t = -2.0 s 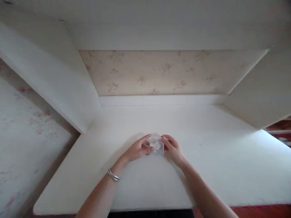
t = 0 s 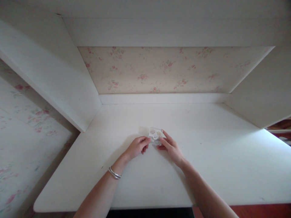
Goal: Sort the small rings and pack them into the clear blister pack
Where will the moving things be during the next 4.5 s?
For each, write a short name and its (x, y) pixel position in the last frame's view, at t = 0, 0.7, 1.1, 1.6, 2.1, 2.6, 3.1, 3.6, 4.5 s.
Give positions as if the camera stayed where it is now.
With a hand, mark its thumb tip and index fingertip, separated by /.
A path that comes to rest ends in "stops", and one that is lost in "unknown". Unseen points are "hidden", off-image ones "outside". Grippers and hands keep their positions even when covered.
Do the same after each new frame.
clear plastic box: (156, 136) (200, 128) (203, 128) (207, 130) stops
bunch of small rings: (156, 134) (200, 128) (203, 128) (207, 130) stops
left hand: (151, 139)/(149, 146) (151, 140)/(152, 144) (151, 141)/(152, 145) (152, 142)/(153, 144) (148, 142)/(152, 142) (148, 143)/(153, 143) stops
right hand: (162, 138)/(161, 131) (204, 128)/(203, 127) unknown

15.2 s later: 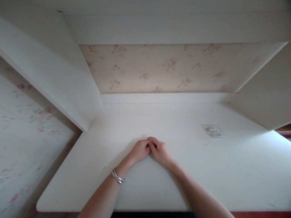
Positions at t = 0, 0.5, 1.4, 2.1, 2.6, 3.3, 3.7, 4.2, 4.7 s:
clear plastic box: (213, 131) (213, 131) (213, 131) (193, 127) (149, 137) (153, 138) (137, 123) (130, 112) (138, 123)
clear plastic lid: hidden hidden hidden hidden (151, 135) (161, 127) (161, 128) stops
bunch of small rings: (213, 131) (213, 131) (213, 131) hidden hidden (150, 140) (134, 125) (135, 120) (135, 120)
left hand: (149, 145)/(154, 145) (150, 145)/(155, 145) (153, 145)/(156, 146) (155, 144)/(156, 142) (150, 136)/(152, 131) (147, 134)/(150, 133) (134, 119)/(135, 121) (133, 113)/(125, 112) (130, 122)/(136, 118)
right hand: (150, 143)/(146, 140) (151, 143)/(146, 140) (173, 132)/(171, 128) (189, 129)/(191, 123) (152, 138)/(150, 130) (164, 131)/(160, 126) (165, 132)/(161, 127) (165, 131)/(161, 127) (162, 133)/(160, 127)

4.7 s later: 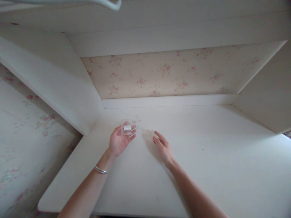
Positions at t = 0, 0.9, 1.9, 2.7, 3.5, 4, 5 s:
clear plastic box: (128, 128) (140, 142) (143, 149) (144, 150) (148, 146) (148, 139) (155, 133)
clear plastic lid: (154, 134) (143, 139) (145, 147) (144, 148) hidden hidden hidden
left hand: (124, 127)/(130, 123) (140, 139)/(143, 134) (141, 140)/(142, 138) (141, 141)/(143, 140) (143, 142)/(145, 137) (143, 142)/(145, 150) (142, 141)/(149, 150)
right hand: (155, 137)/(155, 132) (147, 144)/(145, 136) (150, 141)/(149, 138) (149, 141)/(148, 140) (155, 138)/(152, 137) (154, 138)/(153, 132) (159, 136)/(156, 133)

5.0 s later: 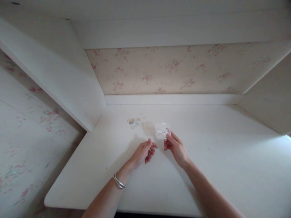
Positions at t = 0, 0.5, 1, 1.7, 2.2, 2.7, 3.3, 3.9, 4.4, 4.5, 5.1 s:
clear plastic box: (163, 131) (190, 132) (213, 132) stops
bunch of small rings: (135, 121) (135, 121) (135, 121) (148, 128) (156, 132) (154, 132) (155, 131) (154, 133) (159, 136) (160, 136) (165, 135)
left hand: (150, 138)/(157, 148) (155, 143)/(157, 149) (140, 132)/(140, 132) (145, 117)/(145, 113) (155, 126)/(159, 124) (135, 129)/(137, 128) (157, 137)/(158, 134) (151, 126)/(151, 123) (166, 141)/(165, 133) (169, 144)/(169, 137) (167, 129)/(168, 125)

